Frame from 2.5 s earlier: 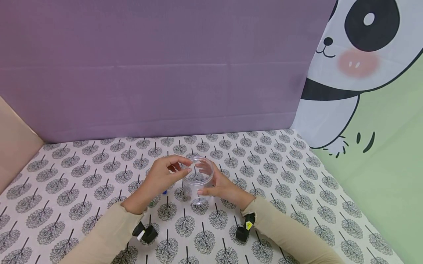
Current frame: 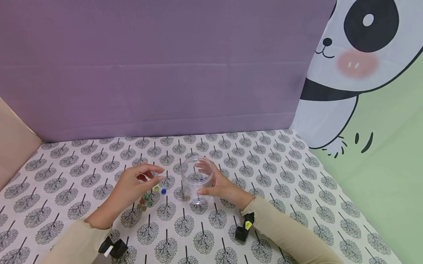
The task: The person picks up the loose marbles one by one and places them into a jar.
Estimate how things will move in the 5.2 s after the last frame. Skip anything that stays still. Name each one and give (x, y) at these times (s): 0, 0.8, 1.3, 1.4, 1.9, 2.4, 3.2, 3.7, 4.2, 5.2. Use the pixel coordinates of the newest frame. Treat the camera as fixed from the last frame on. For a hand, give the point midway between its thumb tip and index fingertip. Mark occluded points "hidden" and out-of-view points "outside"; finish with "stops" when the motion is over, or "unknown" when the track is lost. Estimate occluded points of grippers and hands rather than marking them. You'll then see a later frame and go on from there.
left hand: (159, 175) (147, 179) (142, 181) (142, 181) (141, 184) (139, 185) (138, 188) (140, 189) stops

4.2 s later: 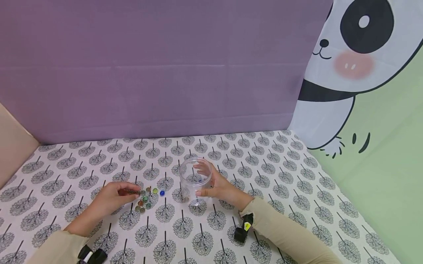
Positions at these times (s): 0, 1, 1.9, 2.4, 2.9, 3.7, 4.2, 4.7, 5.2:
reddish-brown glass marble: (137, 192) (137, 193) (137, 191) (139, 189) (142, 187) (149, 185) (154, 184) (160, 183) (164, 181)
left hand: (137, 192) (137, 193) (136, 190) (138, 187) (141, 184) (147, 183) (152, 183) (157, 182) (161, 180)

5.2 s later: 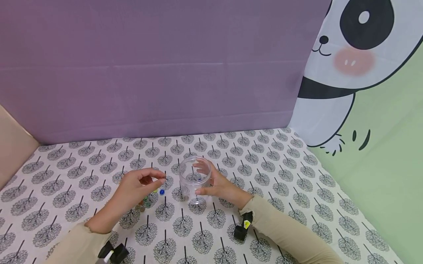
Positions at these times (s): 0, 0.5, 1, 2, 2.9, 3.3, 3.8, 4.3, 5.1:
reddish-brown glass marble: (163, 180) (167, 177) (171, 175) (178, 170) (184, 168) (186, 168) (186, 167) (186, 168) (194, 201)
left hand: (161, 179) (164, 177) (168, 174) (176, 169) (181, 168) stops

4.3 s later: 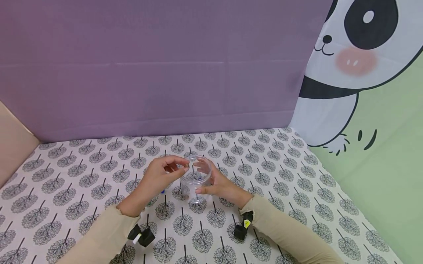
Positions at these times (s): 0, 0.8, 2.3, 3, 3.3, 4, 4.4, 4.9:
reddish-brown glass marble: (186, 166) (195, 200) stops
left hand: (183, 167) (183, 167) (165, 168) (157, 172) (153, 175) (148, 179) (147, 180) (145, 182)

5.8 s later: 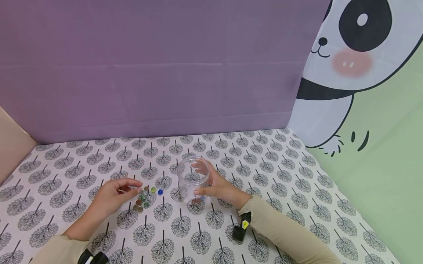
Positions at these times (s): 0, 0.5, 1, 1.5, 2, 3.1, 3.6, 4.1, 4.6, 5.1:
gray-green glass marble: (141, 192) (141, 192) (141, 192) (141, 192) (141, 192) (139, 192) (139, 188) (141, 184) (145, 181) (149, 181)
left hand: (138, 186) (138, 186) (140, 186) (140, 188) (140, 190) (138, 191) (138, 186) (139, 181) (143, 179) (147, 179)

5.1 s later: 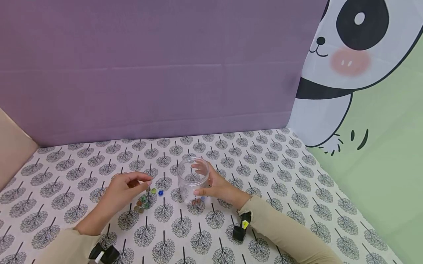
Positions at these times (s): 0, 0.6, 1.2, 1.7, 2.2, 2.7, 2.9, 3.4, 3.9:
gray-green glass marble: (149, 182) (155, 182) (160, 179) (164, 177) (170, 176) (175, 173) (177, 172) (180, 170) (181, 169)
left hand: (147, 180) (153, 180) (158, 178) (162, 177) (168, 175) (172, 173) (174, 171) (177, 169) (178, 168)

